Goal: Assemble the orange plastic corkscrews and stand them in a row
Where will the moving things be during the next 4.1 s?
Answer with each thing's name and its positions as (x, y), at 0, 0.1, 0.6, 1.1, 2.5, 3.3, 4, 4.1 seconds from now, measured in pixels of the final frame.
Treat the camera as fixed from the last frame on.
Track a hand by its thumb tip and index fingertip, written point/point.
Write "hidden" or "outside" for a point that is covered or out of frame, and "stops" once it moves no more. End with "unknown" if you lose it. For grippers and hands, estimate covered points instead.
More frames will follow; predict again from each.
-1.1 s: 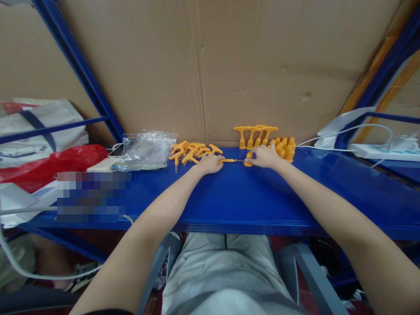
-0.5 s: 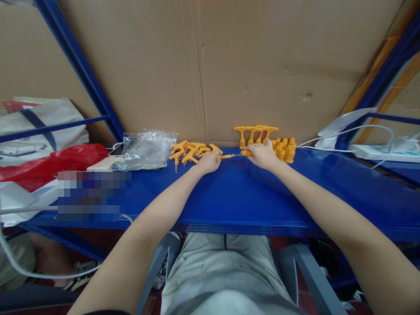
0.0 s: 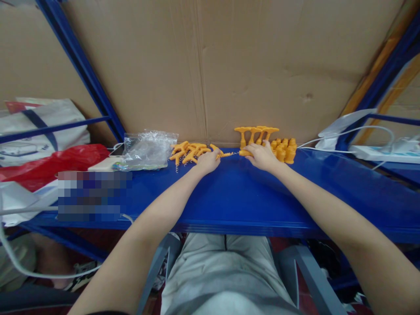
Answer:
left hand: (217, 158)/(218, 153) (217, 158)/(219, 153) (226, 156)/(222, 153) (225, 154)/(222, 153) stops
right hand: (246, 154)/(241, 150) (245, 155)/(239, 151) (243, 156)/(237, 150) (242, 155)/(234, 147) (244, 140)/(244, 157) (241, 142)/(244, 157) (240, 145)/(248, 156) (240, 144)/(248, 156)

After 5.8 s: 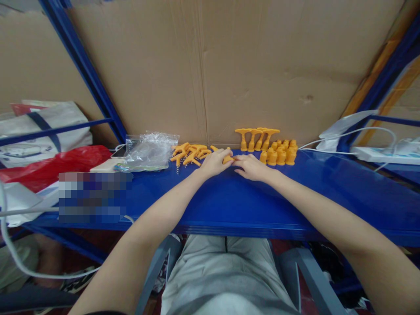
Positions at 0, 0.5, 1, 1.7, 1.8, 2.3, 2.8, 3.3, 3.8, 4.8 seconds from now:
orange T-handle corkscrew: (228, 159) (239, 134) (236, 132) (231, 133) (230, 134) (235, 132) (237, 132) stops
orange plastic corkscrew sleeve: (239, 162) (236, 149) (238, 145) (231, 146) (231, 146) (232, 146) (235, 145) (237, 145) stops
left hand: (229, 160)/(231, 155) (223, 155)/(227, 153) (225, 159)/(226, 161) (225, 160)/(226, 164) (225, 161)/(227, 164) (225, 161)/(227, 164) (226, 161)/(227, 165) (226, 162)/(227, 164) (226, 162)/(228, 164) (216, 160)/(218, 158)
right hand: (235, 169)/(229, 167) (237, 146)/(232, 141) (237, 140)/(230, 137) (231, 140)/(225, 137) (230, 139)/(226, 138) (234, 138)/(230, 137) (236, 139)/(235, 140) (237, 140)/(236, 140) (238, 142)/(237, 140) (260, 160)/(259, 160)

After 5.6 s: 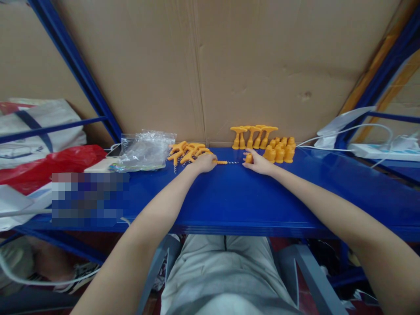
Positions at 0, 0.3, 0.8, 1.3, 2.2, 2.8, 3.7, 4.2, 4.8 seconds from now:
orange T-handle corkscrew: (218, 162) (220, 158) (221, 159) (225, 156) (222, 154) stops
orange plastic corkscrew sleeve: (249, 159) (249, 157) (249, 156) (246, 155) (243, 152) stops
left hand: (214, 161)/(217, 163) (216, 161)/(218, 159) (219, 161)/(220, 159) (225, 158)/(226, 154) (225, 155)/(223, 151) stops
right hand: (243, 163)/(241, 149) (249, 161)/(245, 150) (248, 157)/(244, 150) (246, 156)/(238, 148) (244, 142)/(246, 159) (242, 146)/(245, 157) (240, 150)/(242, 153) (240, 151)/(243, 156) (240, 148)/(243, 157)

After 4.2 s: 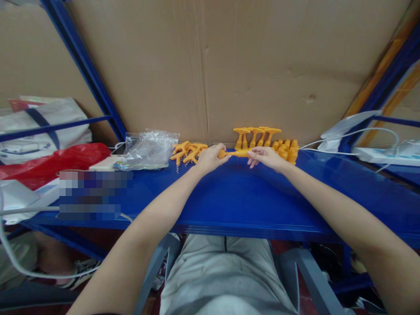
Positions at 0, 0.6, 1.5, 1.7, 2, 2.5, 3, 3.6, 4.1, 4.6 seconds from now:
orange T-handle corkscrew: (224, 154) (223, 154) (243, 136) (236, 133) (227, 132) (230, 131) (230, 131) (231, 131) (228, 131) (228, 131)
orange plastic corkscrew sleeve: (243, 154) (243, 155) (245, 154) (237, 150) (229, 146) stops
left hand: (227, 156)/(224, 152) (228, 156)/(224, 152) (218, 160)/(219, 154) (216, 163)/(216, 160) (217, 163)/(216, 159) stops
right hand: (242, 152)/(246, 158) (243, 149)/(245, 158) (240, 148)/(236, 145) (233, 143)/(229, 138) (227, 141)/(223, 138) (234, 140)/(226, 136) (232, 143)/(226, 137) (231, 142)/(225, 133) (229, 141)/(223, 133) (227, 142)/(224, 133)

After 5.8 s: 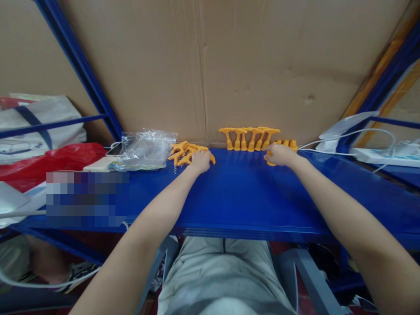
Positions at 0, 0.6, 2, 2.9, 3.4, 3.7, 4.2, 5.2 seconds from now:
orange T-handle corkscrew: (210, 157) (215, 150) (220, 160) (221, 154) stops
orange plastic corkscrew sleeve: (270, 158) (261, 162) (250, 160) (245, 153) stops
left hand: (206, 160)/(209, 156) (213, 153)/(216, 146) (218, 162)/(219, 158) (225, 156)/(221, 151) stops
right hand: (263, 155)/(259, 150) (256, 158)/(249, 154) (252, 162)/(248, 159) (241, 156)/(235, 149) (243, 153)/(243, 147) (244, 144)/(246, 150) (243, 147)/(248, 156) (243, 143)/(249, 155)

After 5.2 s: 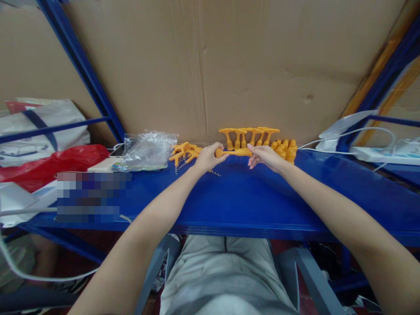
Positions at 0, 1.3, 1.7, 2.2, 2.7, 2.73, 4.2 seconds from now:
right hand: (243, 144)/(249, 155) (243, 142)/(247, 155) (240, 154)/(244, 149) (239, 158)/(245, 154) (241, 157)/(238, 153) (241, 157)/(238, 153) (239, 149)/(240, 148)

